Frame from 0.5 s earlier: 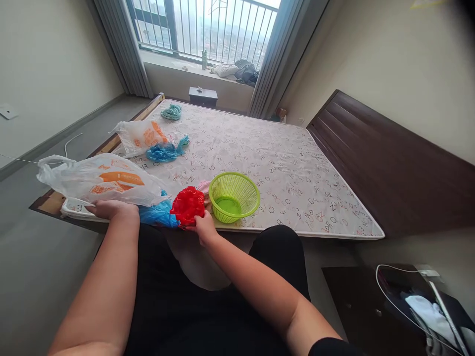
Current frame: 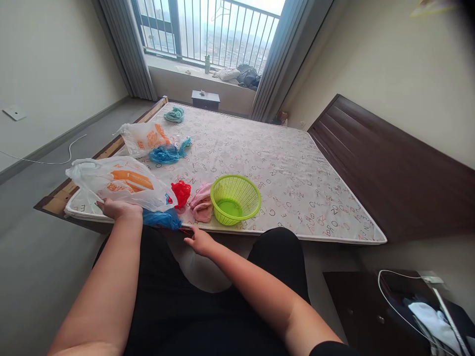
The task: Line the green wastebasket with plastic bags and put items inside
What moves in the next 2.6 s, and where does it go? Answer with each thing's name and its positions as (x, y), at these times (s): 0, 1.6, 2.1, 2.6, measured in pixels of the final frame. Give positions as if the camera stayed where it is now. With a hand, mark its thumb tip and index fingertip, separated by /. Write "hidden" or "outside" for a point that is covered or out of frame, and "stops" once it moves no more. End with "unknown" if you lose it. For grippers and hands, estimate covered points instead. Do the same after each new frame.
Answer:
green plastic wastebasket: (235, 199) (236, 200) (261, 190) (227, 208)
right hand: (185, 240)/(190, 228) (243, 216)/(248, 218) (266, 219)/(270, 210) (244, 218)/(244, 215)

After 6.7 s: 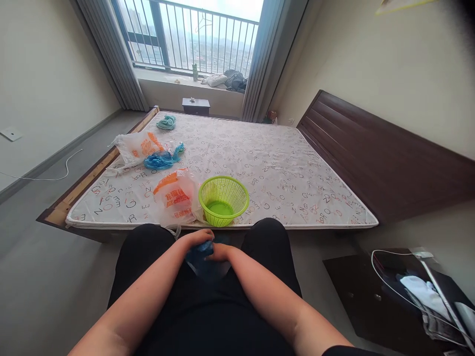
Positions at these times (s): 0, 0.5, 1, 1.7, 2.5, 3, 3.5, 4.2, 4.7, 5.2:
blue plastic bag with red drawstring: (204, 259) (212, 244) (216, 245) (210, 249) (214, 249) (210, 248) (208, 250) (207, 247) (207, 247) (209, 250)
left hand: (210, 241)/(213, 240) (207, 220)/(209, 228) (213, 233)/(209, 234) (213, 224)/(211, 227) (212, 230)/(209, 225) (214, 224)/(211, 227) (214, 230)/(211, 231) stops

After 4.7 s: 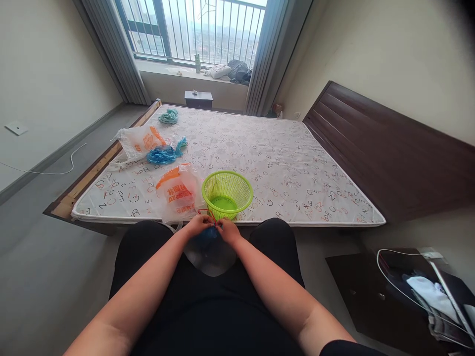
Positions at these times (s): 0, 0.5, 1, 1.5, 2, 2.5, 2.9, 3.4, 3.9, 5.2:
blue plastic bag with red drawstring: (209, 243) (211, 246) (212, 249) (212, 250) (210, 250) (214, 244) (214, 244) (215, 240) (218, 236) (220, 239)
left hand: (216, 226)/(213, 226) (213, 226)/(211, 228) (214, 228)/(217, 226) (213, 228)/(215, 228) (214, 229)/(214, 229) (216, 220)/(217, 219) (216, 215)/(217, 213) (211, 209)/(212, 203) (216, 207)/(217, 199) (222, 213)/(223, 212)
right hand: (216, 226)/(216, 227) (218, 230)/(216, 229) (217, 228)/(216, 226) (217, 227)/(216, 225) (218, 228)/(215, 228) (219, 219)/(218, 218) (220, 217)/(219, 216) (221, 217)/(219, 215) (225, 213)/(223, 213) (225, 213)/(224, 214)

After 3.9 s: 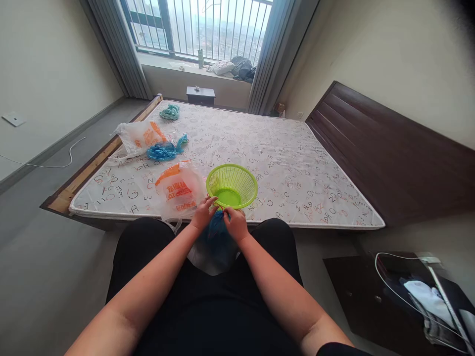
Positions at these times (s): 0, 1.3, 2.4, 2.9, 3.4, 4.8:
left hand: (216, 206)/(217, 198) (222, 213)/(224, 212) (219, 214)/(220, 213) (219, 215)/(221, 215) (221, 217)/(221, 215) (221, 215)/(213, 218)

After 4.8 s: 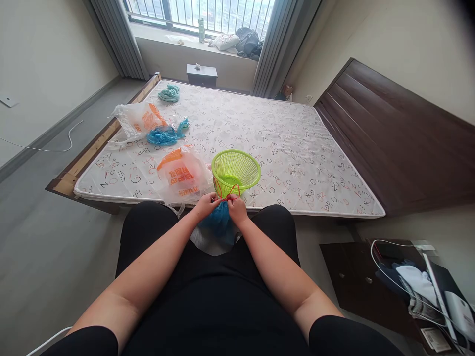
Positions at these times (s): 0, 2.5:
blue plastic bag with red drawstring: (218, 221) (217, 209)
left hand: (222, 200)/(215, 203) (194, 181)/(205, 185)
right hand: (230, 199)/(227, 201) (251, 191)/(259, 177)

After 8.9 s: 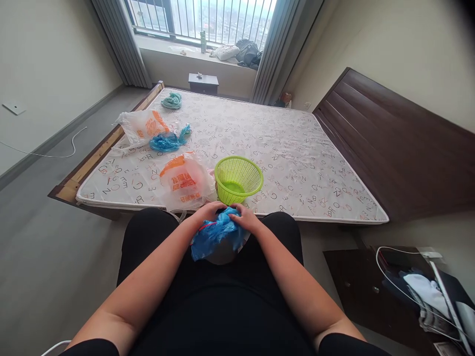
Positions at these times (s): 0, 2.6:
blue plastic bag with red drawstring: (217, 233) (145, 183)
left hand: (221, 216)/(227, 212) (145, 180)/(146, 179)
right hand: (229, 218)/(229, 209) (221, 221)/(221, 224)

